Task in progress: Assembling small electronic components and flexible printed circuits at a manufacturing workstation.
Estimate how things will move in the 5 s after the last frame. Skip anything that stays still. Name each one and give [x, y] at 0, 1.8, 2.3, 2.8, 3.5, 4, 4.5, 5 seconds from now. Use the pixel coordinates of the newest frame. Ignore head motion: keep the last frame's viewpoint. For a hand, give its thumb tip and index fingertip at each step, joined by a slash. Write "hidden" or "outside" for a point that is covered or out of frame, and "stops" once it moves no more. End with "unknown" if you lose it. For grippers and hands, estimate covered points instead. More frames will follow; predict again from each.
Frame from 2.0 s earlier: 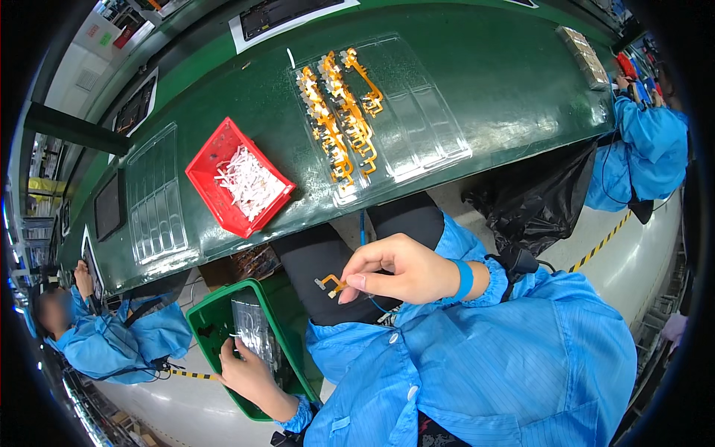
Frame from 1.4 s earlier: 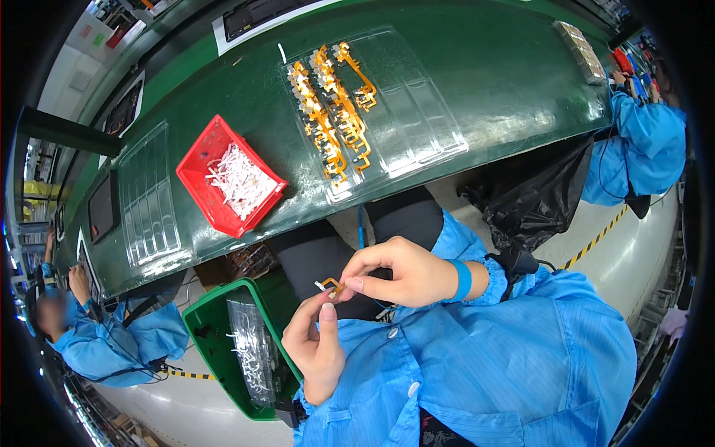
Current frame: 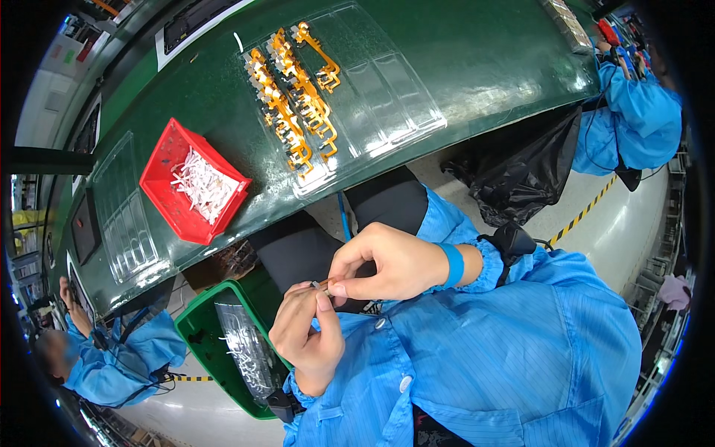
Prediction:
orange flexible printed circuit: [325, 285] [329, 254] [327, 269] [314, 251] [297, 223] [151, 15] [160, 73] [150, 85]
left hand: [319, 291]/[327, 289] [228, 372]/[229, 375] [292, 308]/[307, 275] [260, 283]/[271, 259] [227, 218]/[217, 210] [116, 10]/[119, 8] [131, 76]/[130, 77] [124, 90]/[122, 99]
right hand: [337, 294]/[339, 292] [341, 262]/[326, 256] [338, 269]/[328, 261] [361, 237]/[353, 231] [374, 211]/[359, 198] [360, 151]/[357, 122] [373, 154]/[365, 132] [375, 155]/[366, 134]

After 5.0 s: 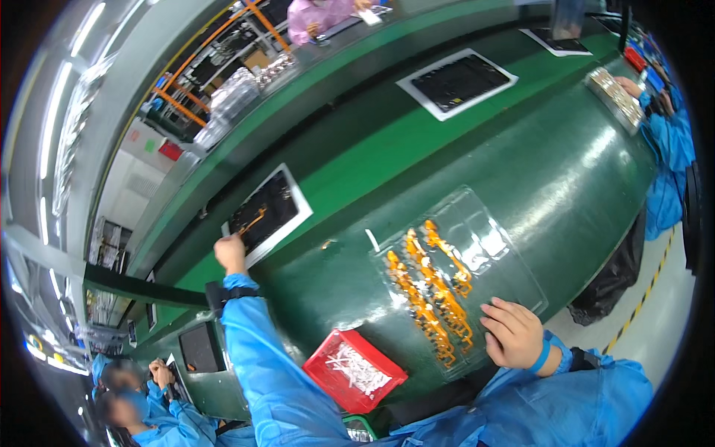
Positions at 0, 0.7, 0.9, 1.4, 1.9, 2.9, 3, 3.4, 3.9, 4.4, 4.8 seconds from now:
orange flexible printed circuit: [251, 222] [215, 234] stops
orange flexible printed circuit: hidden hidden hidden hidden [391, 221] [458, 439] [452, 442] [452, 445] outside outside outside
left hand: [231, 234]/[229, 242] [463, 336]/[459, 323] [453, 290]/[442, 278] [436, 269]/[429, 265] [372, 246]/[371, 237] outside outside [447, 446]/outside outside outside outside
right hand: [492, 333]/[486, 320] [493, 331]/[495, 310] [490, 332]/[493, 312] [492, 328]/[494, 310] [491, 329]/[493, 313] [488, 423]/[477, 431] [484, 427]/[474, 436] [464, 445]/[459, 442] outside outside outside

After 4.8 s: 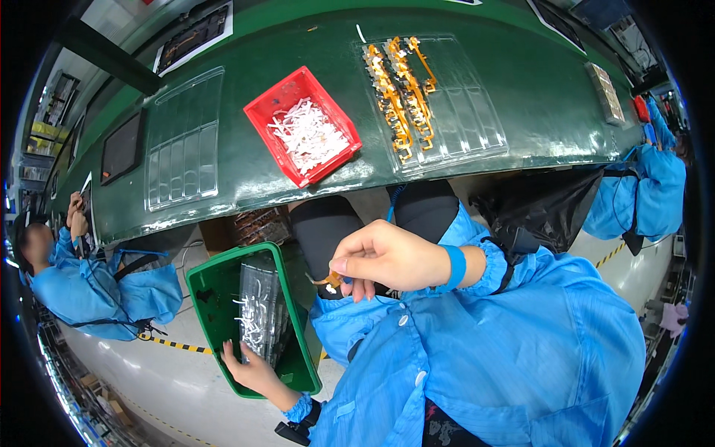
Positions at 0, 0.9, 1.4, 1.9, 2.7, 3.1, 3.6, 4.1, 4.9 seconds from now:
orange flexible printed circuit: [327, 280] [353, 277] [371, 268] [387, 272] [378, 275] [393, 277] [366, 267] [358, 267] [374, 260]
left hand: [241, 346]/[232, 344] [355, 283]/[365, 288] [368, 279]/[372, 279] [378, 277]/[374, 276] [340, 295]/[322, 270] [388, 292]/[388, 292] [352, 277]/[350, 268] [353, 275]/[353, 263] [235, 323]/[240, 330]
right hand: [334, 265]/[339, 285] [365, 254]/[367, 271] [380, 254]/[379, 271] [396, 257]/[396, 268] [390, 253]/[388, 270] [405, 264]/[392, 254] [389, 271]/[387, 267] [374, 278]/[370, 268] [392, 261]/[390, 263]

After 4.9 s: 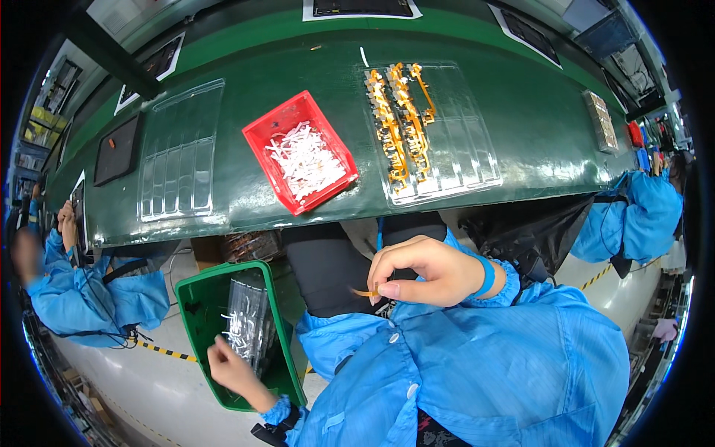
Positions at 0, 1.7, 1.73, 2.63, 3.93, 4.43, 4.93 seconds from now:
orange flexible printed circuit: [368, 293] [333, 296] [333, 296] [325, 293] [343, 287] [345, 288] [342, 280]
left hand: [223, 339]/[228, 345] [335, 302]/[327, 293] [335, 302]/[328, 295] [249, 330]/[246, 322] [334, 296]/[339, 298] [339, 292]/[343, 289] [340, 289]/[339, 280]
right hand: [385, 294]/[382, 295] [349, 300]/[346, 296] [348, 301]/[346, 297] [346, 299]/[341, 300] [356, 302]/[356, 301] [357, 300]/[355, 301] [362, 296]/[357, 289]

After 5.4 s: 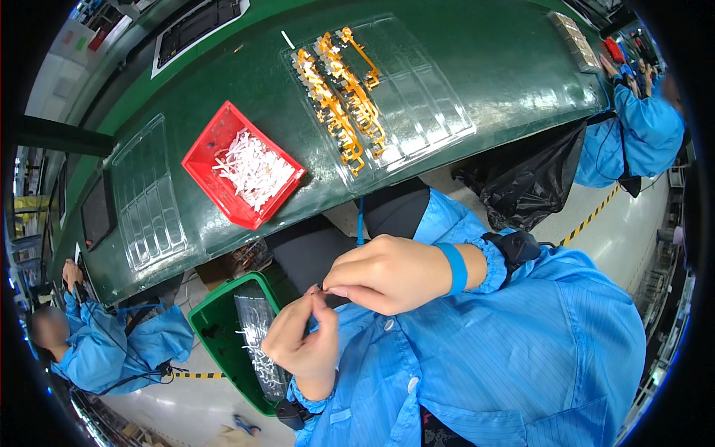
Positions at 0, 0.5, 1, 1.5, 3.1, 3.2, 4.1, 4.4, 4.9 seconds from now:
orange flexible printed circuit: [322, 291] [336, 221] [364, 255] [195, 23] [159, 56] [160, 55] [147, 60] [145, 65] [139, 70]
left hand: [315, 300]/[310, 293] [255, 382]/[255, 392] [311, 275]/[312, 246] [180, 11]/[182, 6] [144, 68]/[145, 56] [144, 66]/[146, 55] [141, 67]/[140, 66] [137, 79]/[139, 72] [139, 78]/[137, 77]
right hand: [344, 297]/[335, 288] [350, 237]/[334, 235] [382, 216]/[360, 222] [385, 142]/[385, 119] [393, 155]/[388, 136] [395, 156]/[390, 136] [399, 160]/[393, 141] [403, 161]/[395, 143] [406, 160]/[397, 145]

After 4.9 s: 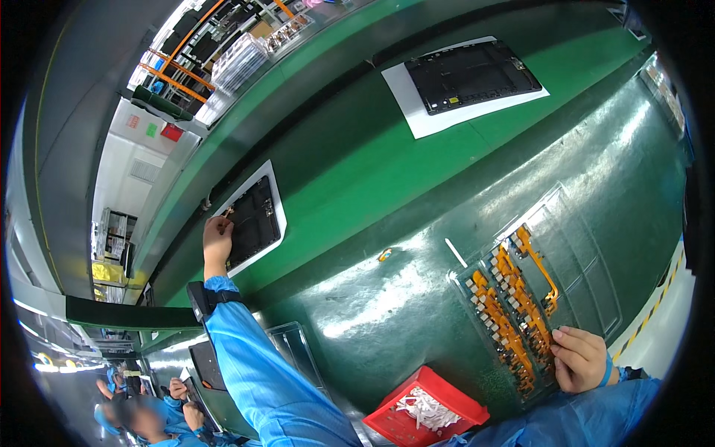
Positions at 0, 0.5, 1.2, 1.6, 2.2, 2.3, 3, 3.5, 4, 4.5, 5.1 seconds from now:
orange flexible printed circuit: [228, 215] [224, 217] [218, 222] [218, 228] [208, 240] [212, 238] [208, 242] [207, 242] [204, 243] [194, 244] [194, 252]
left hand: [231, 225]/[227, 222] [226, 226]/[223, 225] [219, 232]/[215, 229] [220, 236]/[216, 234] [205, 246]/[210, 247] [207, 242]/[211, 249] [211, 244]/[209, 254] [207, 246]/[206, 253] [199, 242]/[198, 246] [178, 237]/[177, 240] [198, 263]/[203, 270]

